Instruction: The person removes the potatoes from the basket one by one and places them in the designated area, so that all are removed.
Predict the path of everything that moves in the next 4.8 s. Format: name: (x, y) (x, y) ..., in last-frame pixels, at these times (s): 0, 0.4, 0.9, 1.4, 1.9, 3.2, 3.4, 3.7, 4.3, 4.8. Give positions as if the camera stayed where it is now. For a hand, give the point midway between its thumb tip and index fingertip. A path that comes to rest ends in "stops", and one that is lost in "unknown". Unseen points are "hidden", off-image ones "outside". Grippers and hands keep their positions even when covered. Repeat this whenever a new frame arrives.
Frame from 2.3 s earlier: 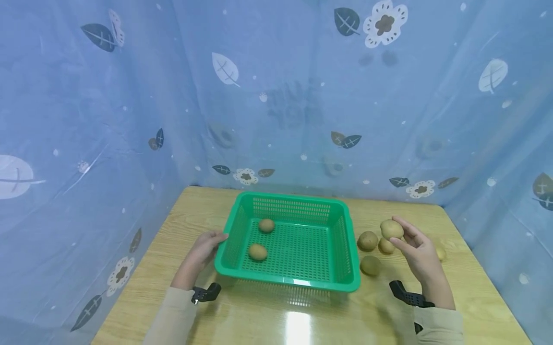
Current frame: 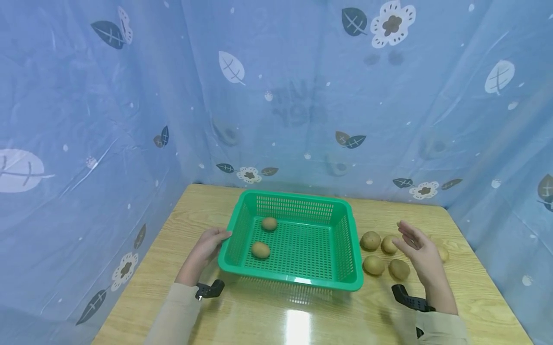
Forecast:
yellow-brown potato: (269, 224) (269, 224) (269, 224) (269, 224) (269, 223) (280, 209) (289, 203) (298, 200) (326, 204) (373, 216)
right hand: (400, 230) (356, 203) (295, 198) (275, 210) (271, 220) (279, 209) (287, 203) (296, 198) (327, 202) (376, 214)

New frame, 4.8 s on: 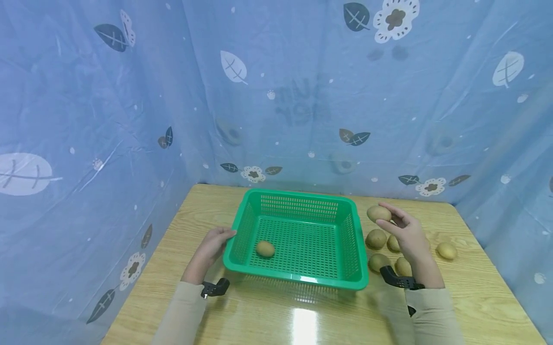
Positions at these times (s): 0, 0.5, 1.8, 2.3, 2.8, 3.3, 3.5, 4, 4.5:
yellow-brown potato: (378, 214) (417, 233) (428, 268) stops
right hand: (382, 212) (420, 231) (434, 265) (440, 267) (453, 258) (414, 236) (397, 225) (356, 205) (314, 196)

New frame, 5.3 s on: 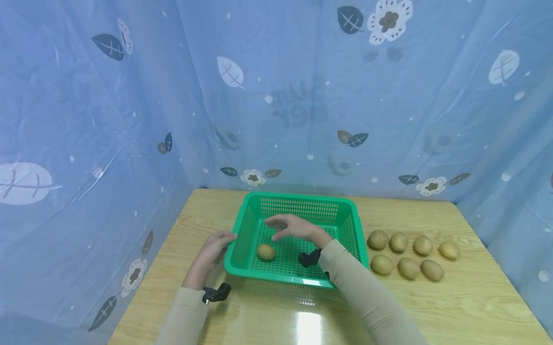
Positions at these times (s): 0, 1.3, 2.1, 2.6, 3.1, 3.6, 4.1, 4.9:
yellow-brown potato: (266, 252) (265, 251) (264, 246) (268, 230) (282, 216) (312, 211) (355, 212) (443, 247)
right hand: (269, 230) (264, 253) (264, 247) (267, 231) (282, 218) (312, 211) (358, 211) (447, 245)

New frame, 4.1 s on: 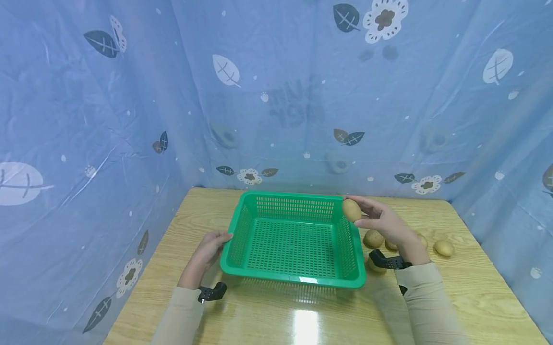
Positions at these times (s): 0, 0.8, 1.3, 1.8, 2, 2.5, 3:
yellow-brown potato: (352, 211) (438, 245) (450, 264) (450, 270) (449, 270) (447, 268) hidden
right hand: (354, 210) (442, 243) (456, 262) stops

